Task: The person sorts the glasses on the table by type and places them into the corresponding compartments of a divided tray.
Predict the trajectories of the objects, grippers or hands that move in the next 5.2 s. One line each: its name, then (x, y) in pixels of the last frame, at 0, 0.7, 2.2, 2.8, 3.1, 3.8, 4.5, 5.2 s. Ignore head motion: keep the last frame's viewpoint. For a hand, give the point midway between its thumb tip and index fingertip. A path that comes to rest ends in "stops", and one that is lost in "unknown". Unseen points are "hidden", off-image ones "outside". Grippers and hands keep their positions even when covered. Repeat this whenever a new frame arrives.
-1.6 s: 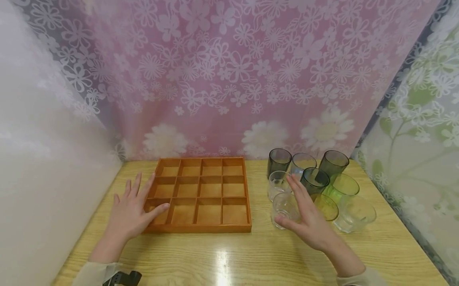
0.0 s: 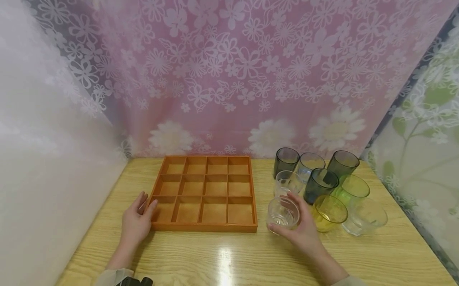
clear glass tumbler: (283, 215) (283, 214) (253, 179) (235, 167) (227, 165) (207, 158) (196, 157) (193, 161)
right hand: (282, 209) (279, 210) (249, 177) (233, 164) (226, 160) (205, 153) (196, 151) (194, 157)

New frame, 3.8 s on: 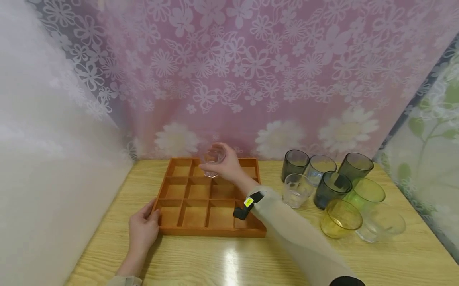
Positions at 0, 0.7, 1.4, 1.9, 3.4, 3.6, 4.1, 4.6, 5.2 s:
clear glass tumbler: (213, 160) (202, 159) (199, 164) stops
right hand: (211, 155) (201, 153) (200, 159) (202, 160) (233, 162) (241, 163) (274, 168) (306, 179) (337, 192)

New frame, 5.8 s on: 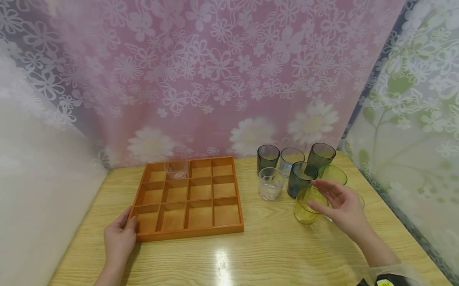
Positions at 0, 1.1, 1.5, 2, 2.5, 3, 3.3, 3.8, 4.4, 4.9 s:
yellow glass tumbler: (310, 206) (310, 206) (303, 209) (303, 210) (301, 207) (292, 200) (284, 196) (270, 188) (252, 180) (240, 177)
right hand: (317, 193) (309, 200) (303, 204) (301, 207) (298, 203) (289, 198) (281, 194) (268, 187) (253, 179) (241, 177)

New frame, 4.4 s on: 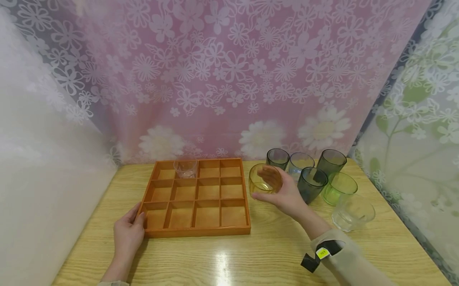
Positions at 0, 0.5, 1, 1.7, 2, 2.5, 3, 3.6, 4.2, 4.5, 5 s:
yellow glass tumbler: (265, 183) (254, 179) (239, 177) (207, 178) (198, 177) (185, 179) (180, 182) (182, 185) stops
right hand: (262, 181) (251, 179) (236, 177) (205, 178) (197, 177) (184, 178) (181, 181) (184, 183) (187, 183) (191, 183) (209, 181)

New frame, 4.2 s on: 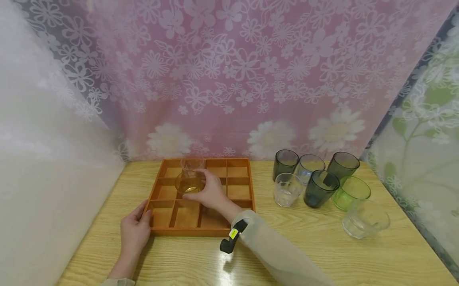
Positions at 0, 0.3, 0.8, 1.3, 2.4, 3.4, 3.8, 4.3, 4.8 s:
right hand: (194, 182) (198, 182) (217, 182) (245, 183) (319, 189) (377, 204) (369, 211) (359, 213) (352, 215)

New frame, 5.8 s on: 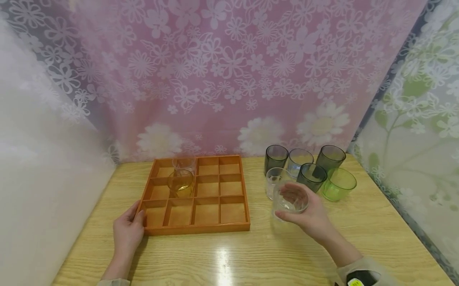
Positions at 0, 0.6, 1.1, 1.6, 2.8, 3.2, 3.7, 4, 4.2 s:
clear glass tumbler: (290, 204) (255, 184) (240, 167) (229, 158) (207, 159) (207, 161) stops
right hand: (285, 198) (252, 182) (237, 164) (227, 152) (207, 153) (207, 157) (209, 158) (209, 156) (212, 153)

